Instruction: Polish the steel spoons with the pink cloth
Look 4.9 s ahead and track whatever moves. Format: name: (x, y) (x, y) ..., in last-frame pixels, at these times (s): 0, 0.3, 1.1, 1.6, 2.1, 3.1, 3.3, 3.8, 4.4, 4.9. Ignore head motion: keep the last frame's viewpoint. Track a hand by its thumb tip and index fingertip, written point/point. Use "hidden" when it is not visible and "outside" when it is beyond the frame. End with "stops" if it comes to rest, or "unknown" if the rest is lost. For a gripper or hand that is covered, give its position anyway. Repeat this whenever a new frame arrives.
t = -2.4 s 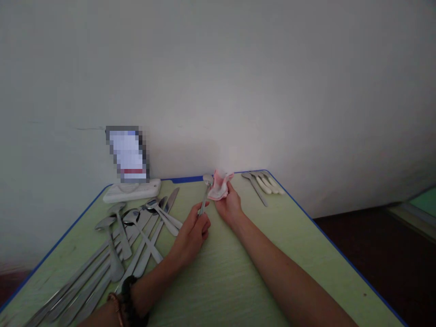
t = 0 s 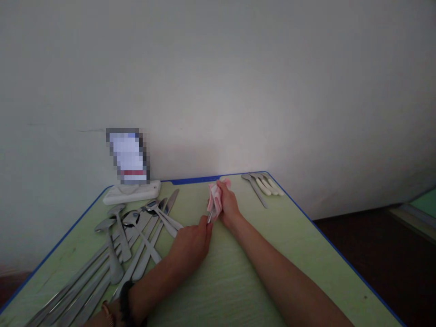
pink and white cloth: (216, 197) (215, 196) (219, 196) (213, 197) (221, 199) (210, 195) (207, 203) (201, 212) stops
steel spoon: (211, 214) (210, 211) (213, 213) (206, 216) (211, 212) (196, 195) (194, 194) (203, 194) (247, 175) (256, 182)
left hand: (209, 224)/(207, 226) (209, 217)/(210, 228) (209, 222)/(208, 228) (204, 223)/(200, 227) (205, 226)/(201, 227) (198, 204)/(201, 215) (198, 205)/(203, 207) (201, 206)/(207, 203) (205, 212)/(215, 214) (209, 216)/(216, 217)
right hand: (217, 181)/(213, 190) (219, 178)/(211, 189) (221, 178)/(213, 184) (203, 191)/(208, 190) (216, 181)/(215, 190) (214, 182)/(214, 179) (215, 190)/(212, 187) (198, 192)/(197, 199) (243, 162)/(241, 168) (259, 180)/(251, 177)

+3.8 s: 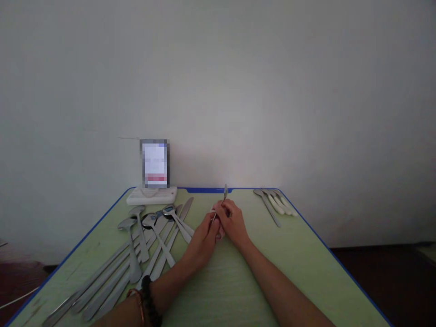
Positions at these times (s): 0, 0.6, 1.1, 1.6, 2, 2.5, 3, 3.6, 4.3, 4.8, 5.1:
steel spoon: (221, 205) (263, 192) (269, 200) (267, 199) (268, 202) (264, 207) (243, 231) (262, 204) (269, 205) (267, 199) (266, 199)
left hand: (219, 217)/(223, 215) (223, 223)/(231, 227) (226, 228)/(231, 230) (226, 230)/(231, 228) (226, 232)/(231, 226) (227, 230)/(231, 228) (227, 228)/(227, 230) stops
right hand: (216, 204)/(215, 210) (261, 179)/(257, 184) (273, 198)/(265, 193) (270, 198)/(263, 195) (265, 194)/(265, 191) (253, 205)/(254, 209) (238, 234)/(240, 238) (260, 203)/(261, 211) (268, 198)/(266, 200) stops

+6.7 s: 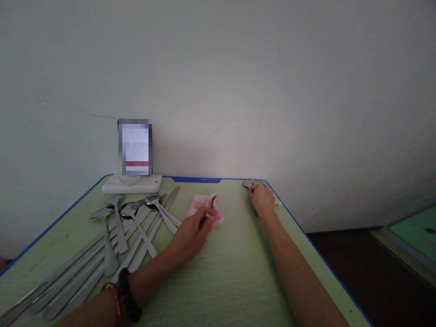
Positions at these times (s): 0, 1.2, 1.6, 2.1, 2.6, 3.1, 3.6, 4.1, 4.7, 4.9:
pink and white cloth: (206, 209) (206, 209) (206, 209) (206, 209) (206, 209) (200, 211) (188, 203) (187, 224) stops
small steel spoon: (163, 213) (163, 213) (163, 213) (163, 213) (163, 213) (163, 213) (163, 213) (158, 204) (160, 209) (161, 207)
left hand: (212, 217)/(214, 220) (212, 218)/(215, 220) (212, 219)/(215, 220) (212, 219)/(215, 219) (207, 217)/(208, 208) (137, 196)/(135, 197) (126, 200)/(121, 192) unknown
right hand: (254, 191)/(251, 192) (257, 191)/(255, 188) (255, 190)/(255, 190) (256, 192)/(254, 192) (225, 182)/(224, 186) (206, 200)/(203, 202) (174, 210)/(194, 195) (163, 211)/(167, 208) (161, 213)/(171, 220) (160, 214)/(169, 218)

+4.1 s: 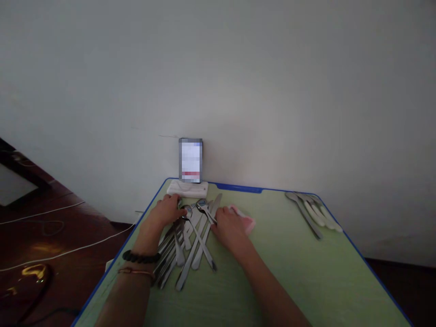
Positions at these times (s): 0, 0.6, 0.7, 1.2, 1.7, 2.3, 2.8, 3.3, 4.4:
pink and white cloth: (243, 221) (243, 221) (243, 221) (243, 221) (243, 221) (241, 228) (245, 217) (276, 187) (262, 196)
steel spoon with broad handle: (177, 242) (178, 241) (177, 241) (170, 229) (172, 224) (190, 205) (217, 204) (241, 200) (249, 201)
small steel spoon: (210, 215) (216, 224) (216, 223) (219, 221) (212, 224) (220, 232) stops
right hand: (215, 223)/(217, 219) (215, 227)/(222, 233) (214, 227)/(220, 230) (219, 224)/(226, 219) (212, 226)/(214, 228) (240, 222)/(240, 202) (259, 217)/(254, 211) (281, 182)/(281, 185) (261, 186)/(254, 185)

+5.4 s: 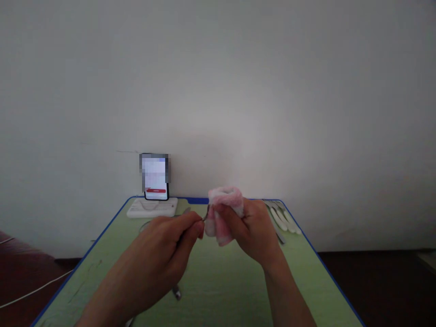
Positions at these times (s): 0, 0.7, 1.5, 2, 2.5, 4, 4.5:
pink and white cloth: (225, 213) (233, 204) (234, 218) (228, 211) hidden (224, 207) (241, 188)
steel spoon with broad handle: (204, 219) (210, 217) (205, 214) (202, 212) (208, 209) (211, 218) (216, 209)
left hand: (203, 226)/(194, 245) (207, 228)/(208, 238) unknown
right hand: (216, 203)/(212, 216) (228, 191)/(222, 209) (229, 218)/(223, 219) (229, 203)/(224, 212) unknown

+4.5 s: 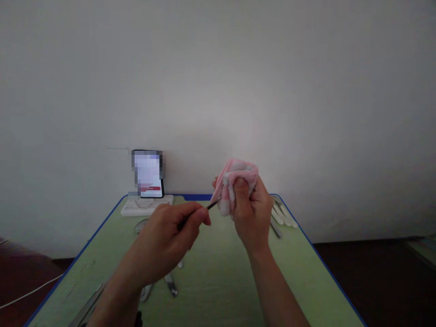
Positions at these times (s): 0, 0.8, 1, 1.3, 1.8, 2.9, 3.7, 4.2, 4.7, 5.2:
pink and white cloth: (235, 183) (231, 246) (229, 248) (232, 189) (221, 190) (227, 267) (218, 248) (235, 228) (256, 185) (232, 185)
steel spoon with broad handle: (210, 206) (205, 246) (204, 246) (208, 212) (209, 205) (210, 253) (199, 234) (210, 227) (217, 206) (213, 207)
left hand: (208, 211)/(208, 229) (194, 245)/(187, 267) (195, 246)/(187, 266) (202, 218)/(198, 234) (214, 205)/(209, 223) (207, 244)/(196, 259) (209, 238)/(206, 233) (213, 226)/(210, 226) (195, 215)/(200, 207) (209, 220)/(208, 231)
right hand: (237, 178)/(226, 180) (225, 239)/(224, 244) (220, 238)/(218, 247) (229, 182)/(219, 184) (229, 179)/(212, 180) (228, 265)/(227, 275) (212, 248)/(214, 257) (230, 234)/(226, 236) (255, 178)/(244, 183) (240, 174)/(230, 171)

